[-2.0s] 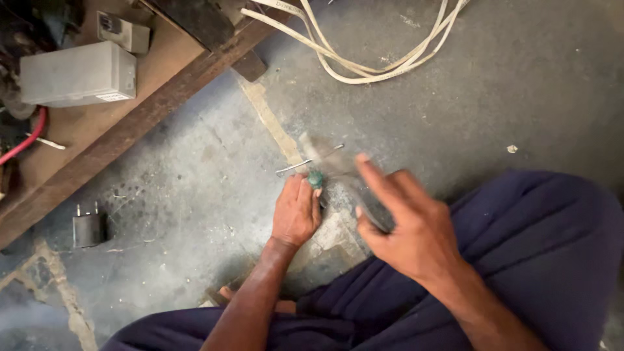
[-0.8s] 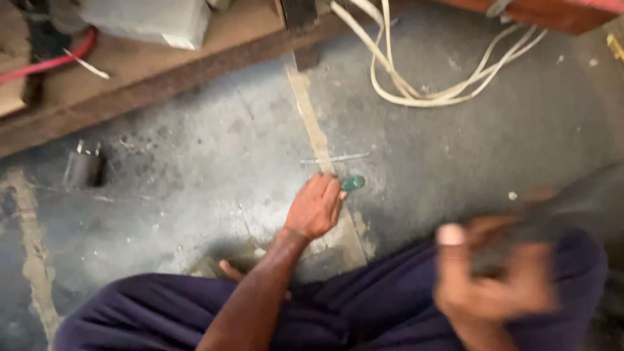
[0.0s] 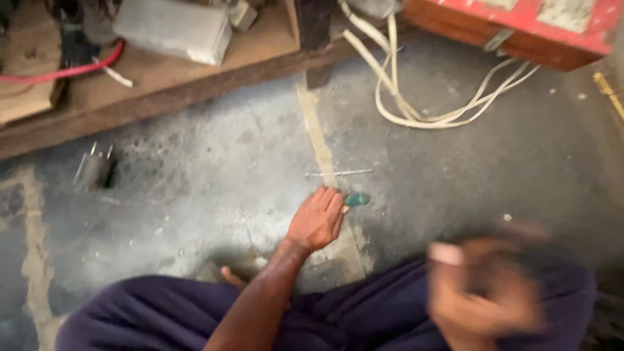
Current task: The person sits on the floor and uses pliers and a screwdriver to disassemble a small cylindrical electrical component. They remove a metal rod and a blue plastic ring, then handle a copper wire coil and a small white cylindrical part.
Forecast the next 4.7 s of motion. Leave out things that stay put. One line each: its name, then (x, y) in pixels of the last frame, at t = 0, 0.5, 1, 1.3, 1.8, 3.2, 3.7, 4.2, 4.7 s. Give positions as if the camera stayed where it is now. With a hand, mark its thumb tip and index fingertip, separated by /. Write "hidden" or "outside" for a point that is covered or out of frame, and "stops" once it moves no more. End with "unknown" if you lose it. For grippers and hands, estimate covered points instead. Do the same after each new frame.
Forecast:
metal combination pliers: (522, 265) (381, 218) (397, 213) (383, 222) (378, 200) (384, 213) (384, 213) (371, 191) hidden
green-handled screwdriver: (354, 200) (348, 201) (351, 201) (350, 203) (356, 211) (410, 208) (406, 181) (414, 176) (414, 176)
thin metal rod: (338, 174) (338, 174) (338, 174) (338, 174) (338, 174) (338, 174) (338, 174) (349, 188) hidden
left hand: (345, 211)/(343, 199) (345, 211)/(342, 199) (343, 210)/(343, 197) (345, 213)/(345, 198) (353, 220)/(352, 203) (365, 236)/(344, 197) (366, 232)/(344, 194) (352, 241)/(333, 197) (355, 242)/(340, 200)
right hand: (421, 247)/(433, 211) (391, 232)/(408, 193) (402, 240)/(425, 199) (399, 238)/(417, 207) (369, 232)/(387, 182) (407, 211)/(412, 201) (409, 195)/(413, 179) (373, 206)/(367, 188) (386, 182)/(390, 172)

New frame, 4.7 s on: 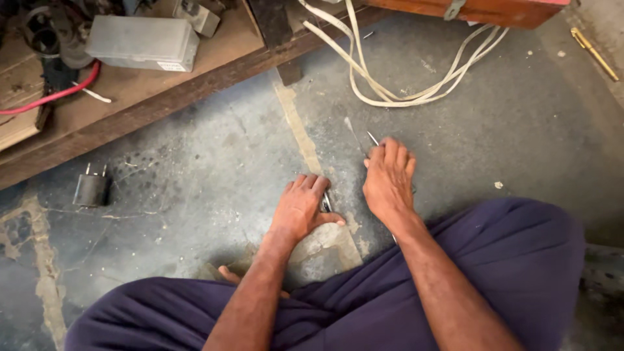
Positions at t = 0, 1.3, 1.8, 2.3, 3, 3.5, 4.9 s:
metal combination pliers: hidden (406, 170) (406, 170) (406, 170) (394, 191) (400, 194) (392, 169)
thin metal rod: hidden hidden (358, 181) (353, 182) (346, 178) (354, 175) (352, 180)
small cylindrical component with white cap: (325, 202) (338, 197) (337, 200) (339, 199) (341, 198) hidden hidden
left hand: (343, 225)/(326, 185) (356, 217)/(345, 177) (341, 193)/(340, 177) (341, 188)/(342, 177) (342, 185)/(345, 180) (348, 185)/(348, 179) (341, 191)/(345, 179)
right hand: (368, 163)/(372, 153) (370, 194)/(371, 191) (368, 182)/(370, 179) (365, 182)/(366, 180) (379, 228)/(403, 198) (389, 191)/(385, 180) (397, 209)/(410, 156)

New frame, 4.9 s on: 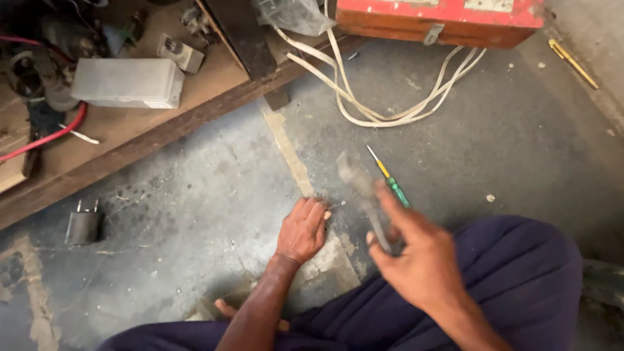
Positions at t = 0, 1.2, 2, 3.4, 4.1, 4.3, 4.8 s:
metal combination pliers: (369, 201) (355, 216) (356, 197) stops
thin metal rod: (334, 206) hidden (344, 218) (370, 206) (368, 207) stops
small cylindrical component with white cap: hidden hidden (316, 225) (328, 226) (338, 224) (336, 221) hidden
left hand: (324, 217)/(327, 205) (324, 213)/(324, 207) (338, 236)/(304, 213) (345, 245)/(326, 206) (339, 218)/(339, 208) (337, 218)/(336, 208) (343, 228)/(343, 213)
right hand: (377, 241)/(386, 188) (370, 244)/(375, 203) (341, 221)/(338, 211) (367, 205)/(363, 207) stops

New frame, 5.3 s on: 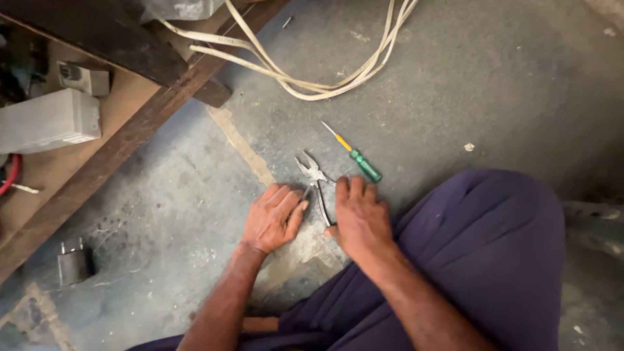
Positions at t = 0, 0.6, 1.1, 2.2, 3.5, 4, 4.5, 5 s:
metal combination pliers: (323, 187) (344, 172) (328, 187) (326, 150) (376, 167) (431, 173) (466, 132) (355, 193)
thin metal rod: (308, 191) (306, 178) (304, 190) (320, 186) (310, 195) (304, 183) (306, 169) (300, 171)
left hand: (304, 206)/(302, 200) (302, 197)/(299, 194) (299, 203)/(295, 198) (290, 202)/(287, 197) (306, 206)/(305, 198) (299, 196)/(298, 187) (300, 188)/(296, 185) (295, 186)/(290, 181)
right hand: (326, 228)/(340, 179) (348, 200)/(347, 194) (344, 228)/(346, 173) (319, 184)/(325, 172) (356, 197)/(382, 156) (385, 205)/(427, 161) (385, 176)/(426, 150) (331, 181)/(349, 163)

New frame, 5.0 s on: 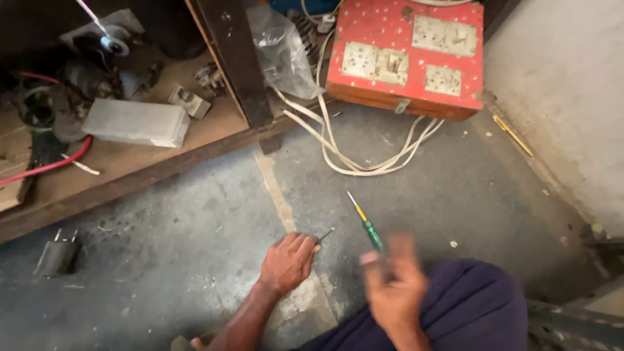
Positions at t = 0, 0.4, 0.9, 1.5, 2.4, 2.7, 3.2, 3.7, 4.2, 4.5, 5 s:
metal combination pliers: (384, 261) (391, 229) (386, 221) (387, 220) (370, 225) (359, 235) (516, 288) (493, 250) (341, 251) (332, 256) (332, 256)
thin metal rod: (325, 236) (305, 218) (307, 224) (312, 230) (324, 235) (326, 232) (325, 233) (324, 235) (330, 224) (345, 232) (350, 236)
small cylindrical component with white cap: hidden hidden (308, 249) (312, 253) hidden hidden hidden hidden hidden hidden (288, 233)
left hand: (317, 247)/(314, 242) (306, 230)/(301, 223) (308, 234)/(307, 231) (313, 241)/(311, 239) (313, 246)/(317, 236) (317, 242)/(315, 235) (311, 246)/(314, 236) (313, 248)/(312, 242) (319, 245)/(316, 238) (329, 251)/(328, 238) (304, 248)/(284, 222)
right hand: (370, 248)/(388, 238) (369, 248)/(390, 225) (364, 245)/(380, 220) (366, 244)/(379, 219) (357, 251)/(378, 220) (347, 253)/(371, 219) (381, 264)/(412, 228) (394, 241)/(418, 234) (339, 263)/(359, 233) (353, 230)/(348, 224) (364, 234)/(359, 230)

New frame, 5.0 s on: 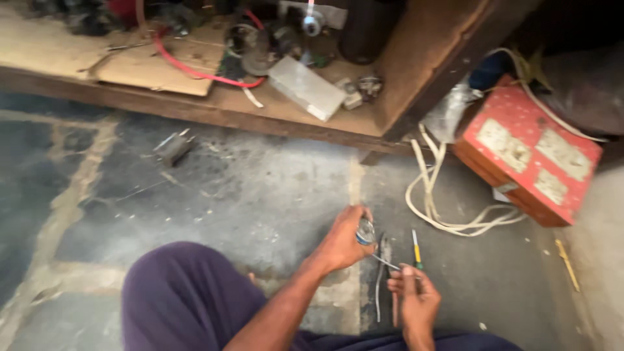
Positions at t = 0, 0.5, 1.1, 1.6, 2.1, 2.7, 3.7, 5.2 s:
thin metal rod: (392, 265) (383, 270) (372, 276) (430, 270) (406, 287) (410, 288) (407, 273) (377, 232)
small cylindrical component with white cap: (365, 231) (381, 248) (361, 224) (358, 235) (372, 243) (381, 244) (369, 254) (369, 263)
left hand: (372, 250)/(366, 221) (405, 266)/(388, 224) (389, 228)/(367, 211) (383, 243)/(357, 217) (394, 257)/(370, 215) (392, 260)/(373, 219) (378, 270)/(365, 241) (373, 250)/(372, 245)
right hand: (407, 270)/(401, 265) (371, 298)/(378, 293) (375, 282)/(378, 279) (437, 286)/(438, 277) (418, 311)/(422, 298) (419, 307)/(423, 295) (424, 283)/(418, 274) (376, 297)/(399, 283)

